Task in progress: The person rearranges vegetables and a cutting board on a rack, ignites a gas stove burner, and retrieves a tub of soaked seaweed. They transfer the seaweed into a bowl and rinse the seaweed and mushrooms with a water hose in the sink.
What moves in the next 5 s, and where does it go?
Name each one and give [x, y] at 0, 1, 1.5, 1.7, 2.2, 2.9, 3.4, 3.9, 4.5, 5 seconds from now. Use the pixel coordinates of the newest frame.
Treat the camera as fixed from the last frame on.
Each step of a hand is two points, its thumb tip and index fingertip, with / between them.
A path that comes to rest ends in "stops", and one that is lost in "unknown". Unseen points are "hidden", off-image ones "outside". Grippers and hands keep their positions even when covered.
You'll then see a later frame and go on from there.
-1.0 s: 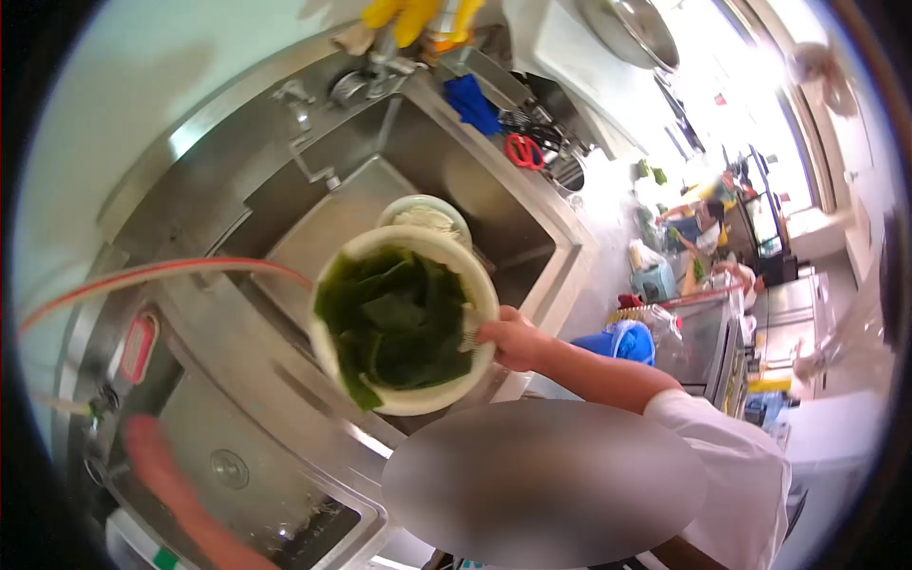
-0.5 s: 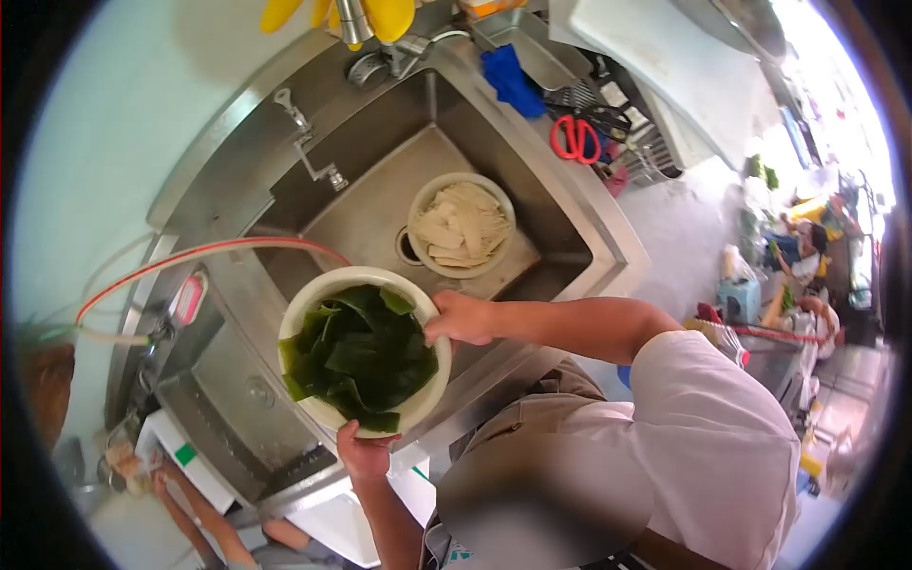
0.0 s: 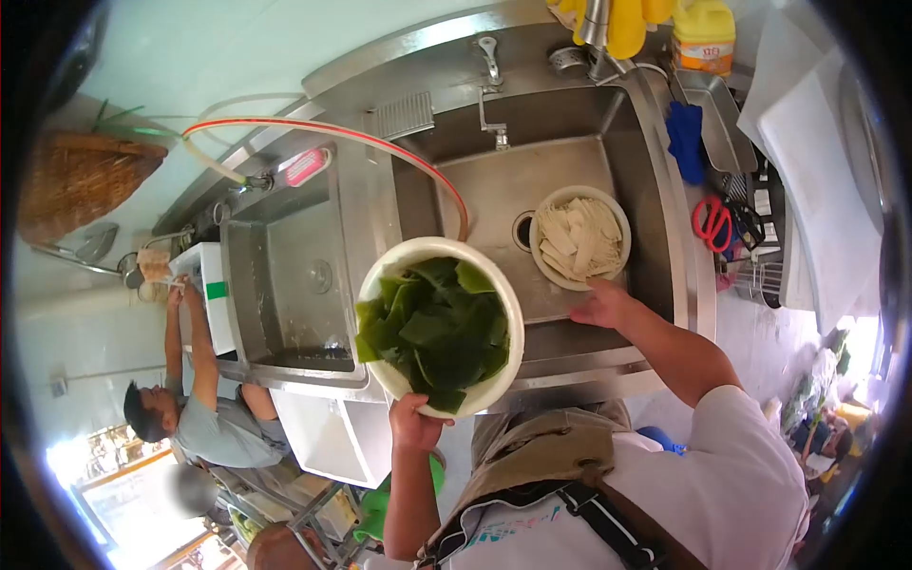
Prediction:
white bowl of green seaweed: [440, 328] [349, 382] [354, 379] [347, 393] [329, 406] [375, 357] [426, 337] [445, 388] [418, 458] [376, 472]
white bowl of enoki mushrooms: [580, 238] [579, 231] [609, 263] [613, 274] [522, 275] [710, 366] [720, 373] [711, 367] stops
left hand: [419, 395]/[428, 371] [365, 454]/[368, 438] [356, 447]/[355, 433] [355, 452]/[353, 434] [345, 468]/[342, 452] [369, 432]/[369, 418] [402, 419]/[404, 406] [421, 439]/[429, 433] [460, 501]/[456, 490] [460, 519]/[465, 515]
right hand: [582, 281]/[576, 290] [613, 283]/[610, 268] [623, 342]/[629, 331] [635, 328]/[635, 322] [565, 317]/[562, 306] [704, 410]/[704, 396] [715, 412]/[708, 399] [578, 424]/[573, 394] [497, 422]/[488, 402] [446, 437]/[448, 425]

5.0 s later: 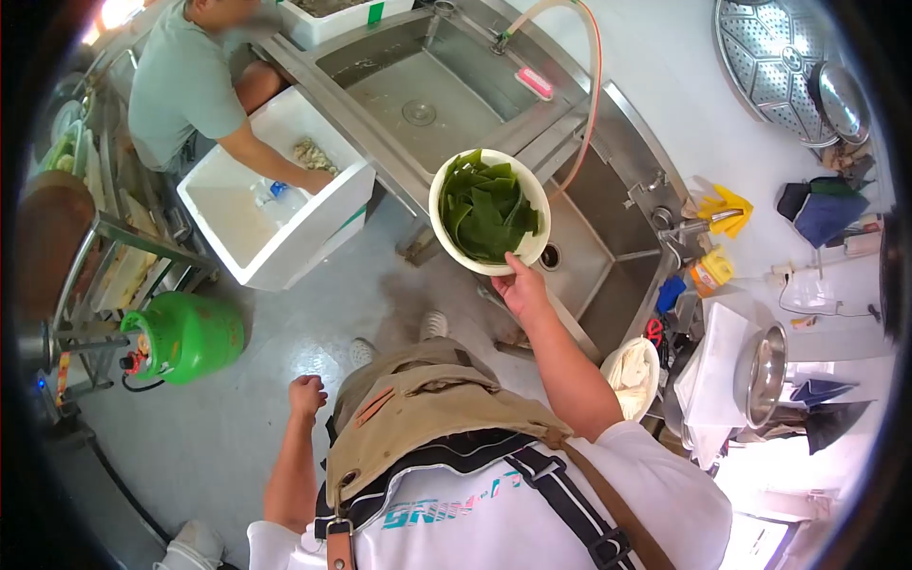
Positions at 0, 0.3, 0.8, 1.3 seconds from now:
white bowl of green seaweed: [489, 211] [467, 215] [467, 215] hidden
left hand: [317, 379]/[322, 380] [318, 410]/[331, 415] [314, 481]/[318, 466] [295, 522]/[305, 512]
right hand: [510, 257]/[508, 255] [466, 318]/[459, 328] [368, 358]/[375, 354] [233, 414]/[247, 407]

